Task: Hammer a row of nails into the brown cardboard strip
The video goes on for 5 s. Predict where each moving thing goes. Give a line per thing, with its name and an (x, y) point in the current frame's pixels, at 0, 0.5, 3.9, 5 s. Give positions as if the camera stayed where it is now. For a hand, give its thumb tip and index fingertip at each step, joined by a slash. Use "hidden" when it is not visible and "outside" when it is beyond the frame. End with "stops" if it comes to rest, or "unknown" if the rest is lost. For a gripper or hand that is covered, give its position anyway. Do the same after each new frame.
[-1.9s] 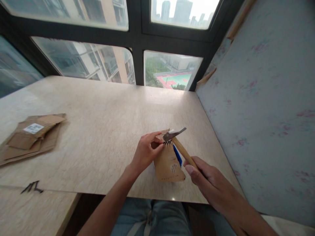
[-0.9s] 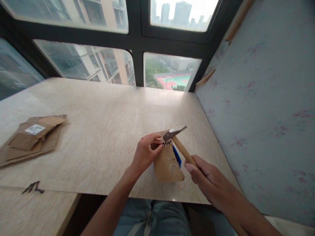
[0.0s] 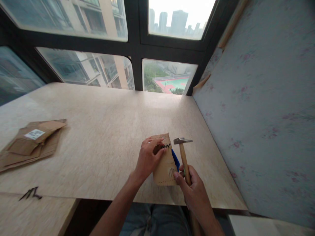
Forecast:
wooden-handled hammer: (185, 162) (184, 163) (206, 181) (189, 170)
black nail: (24, 196) (24, 196) (144, 145) (161, 147)
left hand: (162, 148)/(163, 140) (163, 147)/(164, 139) (146, 147)/(147, 146) (157, 146)/(161, 147)
right hand: (176, 172)/(178, 172) (176, 172)/(178, 172) (195, 197)/(197, 194) (180, 179)/(181, 180)

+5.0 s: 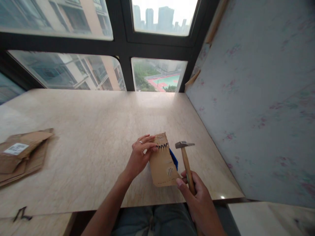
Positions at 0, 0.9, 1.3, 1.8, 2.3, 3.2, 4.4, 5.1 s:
wooden-handled hammer: (187, 167) (193, 156) (174, 159) (176, 158) stops
left hand: (154, 147)/(158, 147) (154, 149)/(159, 149) (155, 149)/(160, 148) (155, 149)/(159, 147) (155, 149)/(158, 147) (155, 150)/(159, 149) (159, 153)/(159, 147) (160, 153)/(159, 146)
right hand: (179, 178)/(180, 178) (193, 165)/(187, 172) (176, 172)/(178, 184) (177, 171)/(179, 183) (178, 170)/(178, 181) (177, 170)/(179, 181) (181, 170)/(184, 183) (180, 170)/(183, 181)

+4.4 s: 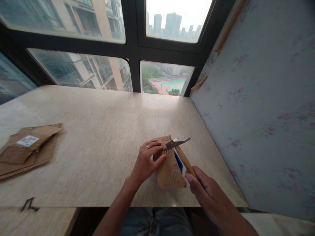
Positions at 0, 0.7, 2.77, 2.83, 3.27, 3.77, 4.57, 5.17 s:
wooden-handled hammer: (186, 163) (184, 162) hidden hidden hidden hidden (196, 177) (195, 174)
black nail: (25, 205) (25, 205) outside outside outside (146, 155) (151, 155) (159, 151)
left hand: (164, 154)/(164, 149) (165, 155)/(165, 148) (15, 213)/(24, 211) (12, 213)/(21, 214) (66, 188)/(75, 176) (153, 150)/(152, 149) (150, 152)/(151, 147) (160, 152)/(156, 146)

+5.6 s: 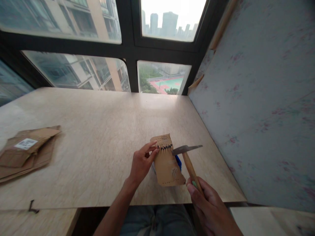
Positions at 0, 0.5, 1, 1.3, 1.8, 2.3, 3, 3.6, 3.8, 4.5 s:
wooden-handled hammer: (191, 170) (191, 170) (191, 171) (192, 170) (179, 161) (175, 162) (180, 159) (174, 160) (178, 159) (187, 161)
right hand: (188, 183)/(185, 187) (187, 182)/(185, 187) (187, 182)/(186, 189) (188, 181)/(186, 188) (180, 172)/(180, 183) (176, 173)/(178, 182) (181, 173)/(184, 184) (178, 172)/(179, 180) (178, 172)/(180, 180) (183, 171)/(184, 177)

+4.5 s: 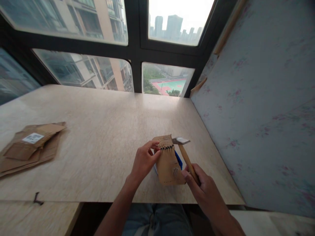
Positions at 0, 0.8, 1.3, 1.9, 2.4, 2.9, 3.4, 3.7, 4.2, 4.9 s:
wooden-handled hammer: (188, 161) (185, 178) (172, 193) (153, 213) (183, 195) (194, 176) (190, 174) (186, 172) (177, 166) (177, 163)
black nail: (36, 197) (36, 197) (36, 197) (32, 194) (140, 158) (158, 148) stops
left hand: (159, 152)/(160, 144) (60, 199)/(59, 192) (21, 208)/(33, 200) (31, 193)/(32, 197) (139, 157)/(139, 151) (157, 149)/(156, 143) (156, 150)/(157, 146) stops
right hand: (183, 171)/(184, 177) (182, 198)/(178, 195) unknown

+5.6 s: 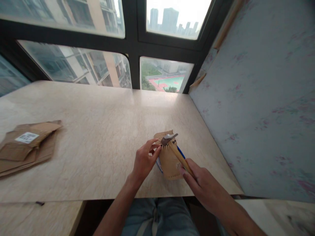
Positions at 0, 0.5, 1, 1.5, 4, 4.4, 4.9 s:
wooden-handled hammer: (180, 157) (185, 157) (187, 160) (200, 168) (193, 180) (189, 174) (185, 167)
black nail: (40, 203) (40, 203) (40, 203) (40, 203) (150, 144) (158, 144) (158, 144)
left hand: (160, 147)/(159, 140) (160, 147)/(159, 142) (163, 145)/(160, 135) (134, 158)/(129, 149) (150, 144)/(144, 135) (157, 143)/(155, 135) (157, 143)/(156, 135)
right hand: (181, 169)/(181, 175) (184, 169)/(184, 177) (186, 171)/(185, 179) (196, 181)/(192, 184) (193, 199)/(186, 199) (188, 191)/(183, 191) (183, 181)/(179, 185)

